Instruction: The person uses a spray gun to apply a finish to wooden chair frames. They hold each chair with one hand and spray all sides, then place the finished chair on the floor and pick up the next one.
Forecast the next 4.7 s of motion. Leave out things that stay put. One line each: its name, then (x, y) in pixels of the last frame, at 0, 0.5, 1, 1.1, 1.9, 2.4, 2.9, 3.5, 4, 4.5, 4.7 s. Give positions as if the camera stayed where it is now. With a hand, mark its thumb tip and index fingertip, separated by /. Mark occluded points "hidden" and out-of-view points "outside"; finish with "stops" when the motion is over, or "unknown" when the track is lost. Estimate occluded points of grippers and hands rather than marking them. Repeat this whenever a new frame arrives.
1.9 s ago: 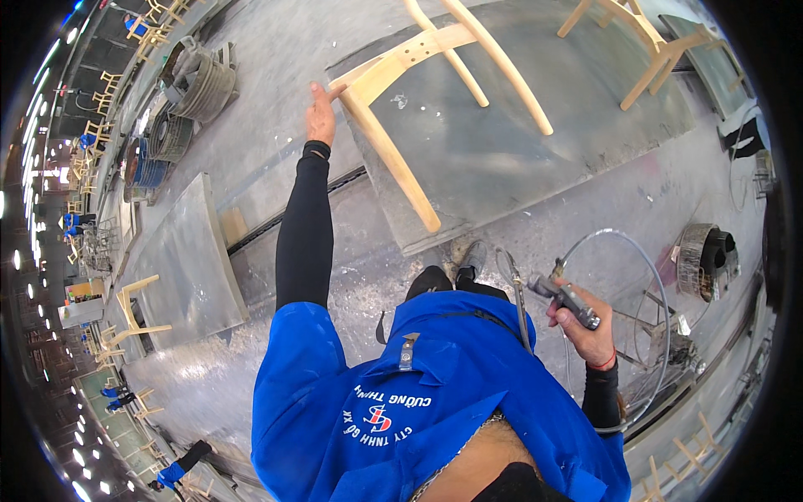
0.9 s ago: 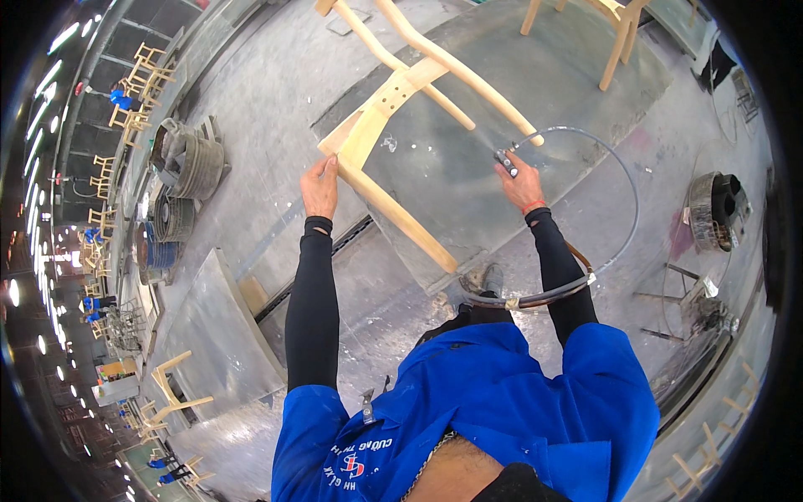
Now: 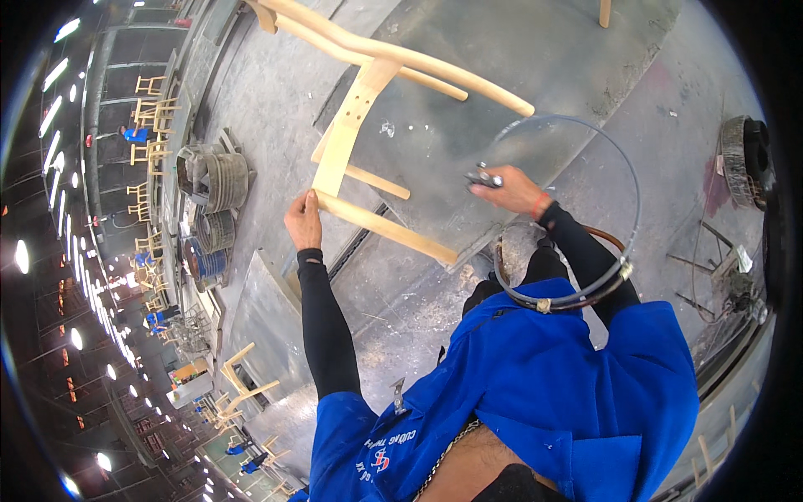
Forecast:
wooden chair frame: (360, 100) (399, 70) (396, 63) (390, 67) (344, 102) (350, 103) (363, 97) (437, 94) (469, 107) (461, 104) (460, 107)
spray gun with hose: (486, 179) (591, 65) (574, 57) (575, 37) (613, 64) (528, 27) hidden (736, 283) hidden hidden hidden
left hand: (312, 194)/(309, 195) (338, 213)/(333, 219) (353, 214)/(347, 218) (357, 212)/(350, 215) (389, 182)/(380, 182) (409, 178)/(398, 178) (423, 179)/(406, 174) (481, 182)/(472, 161) (499, 199)/(487, 168) (495, 195)/(480, 161) (497, 198)/(482, 163)
right hand: (476, 190)/(480, 187) (583, 66)/(580, 78) (566, 55)/(567, 66) (574, 35)/(567, 42) (614, 78)/(597, 53) (518, 52)/(513, 17) unknown

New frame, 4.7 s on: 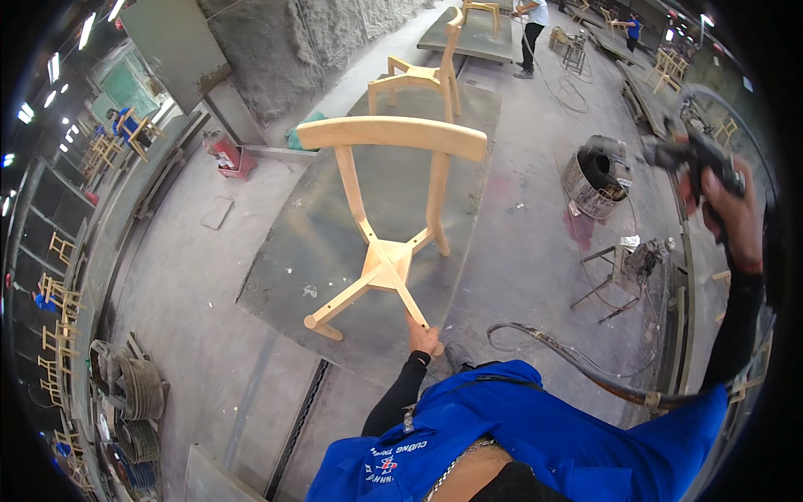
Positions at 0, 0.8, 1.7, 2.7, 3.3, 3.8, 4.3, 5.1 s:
wooden chair frame: (386, 261) (384, 222) (389, 215) (388, 202) (346, 202) (333, 200) (333, 196) (346, 183)
spray gun with hose: (695, 158) (601, 304) (522, 299) (573, 197) (528, 194) (540, 233) (526, 181) (540, 178)
left hand: (432, 327)/(409, 307) (323, 269)/(314, 260) (364, 414)/(360, 416) (328, 222)/(321, 226) (208, 193)/(186, 209) (190, 177)/(168, 193) stops
right hand: (700, 169)/(680, 146) (601, 312)/(592, 292) (516, 304)/(516, 306) (572, 203)/(562, 192) (530, 204)/(514, 187) (540, 239)/(534, 243) (542, 187)/(513, 177) (538, 185)/(531, 178)

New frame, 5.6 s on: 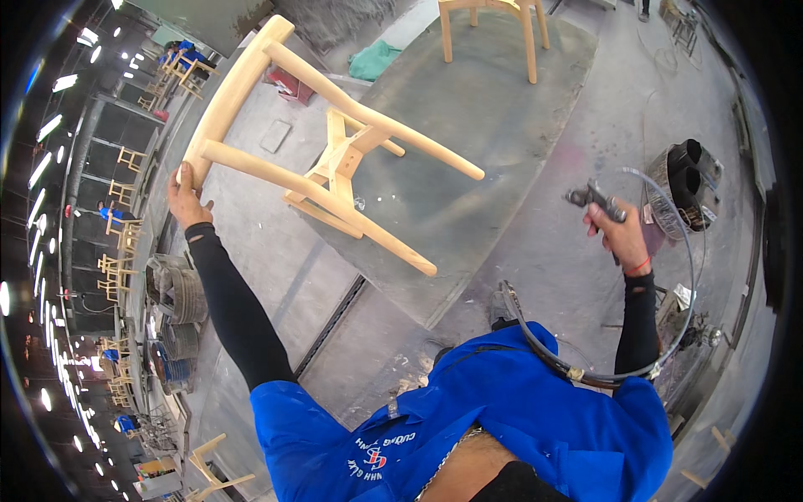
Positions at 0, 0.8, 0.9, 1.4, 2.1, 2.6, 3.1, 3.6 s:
wooden chair frame: (339, 159) (292, 193) (290, 190) (355, 202) (346, 213) stops
spray gun with hose: (597, 201) (623, 198) (626, 199) (710, 169) (618, 407) (712, 228) (561, 355) (567, 245)
left hand: (184, 163)/(180, 169) (201, 183)/(196, 180) (258, 216)/(242, 211) (309, 190)/(286, 181) (427, 345)/(424, 348) (411, 360)/(410, 358) (421, 355)/(419, 354) (420, 366)/(418, 363)
right hand: (591, 207)/(587, 205) (627, 214)/(615, 174) (629, 216)/(619, 180) (713, 182)/(693, 148) (595, 457)/(620, 365) (705, 251)/(705, 196) (544, 383)/(573, 335) (559, 262)/(552, 234)

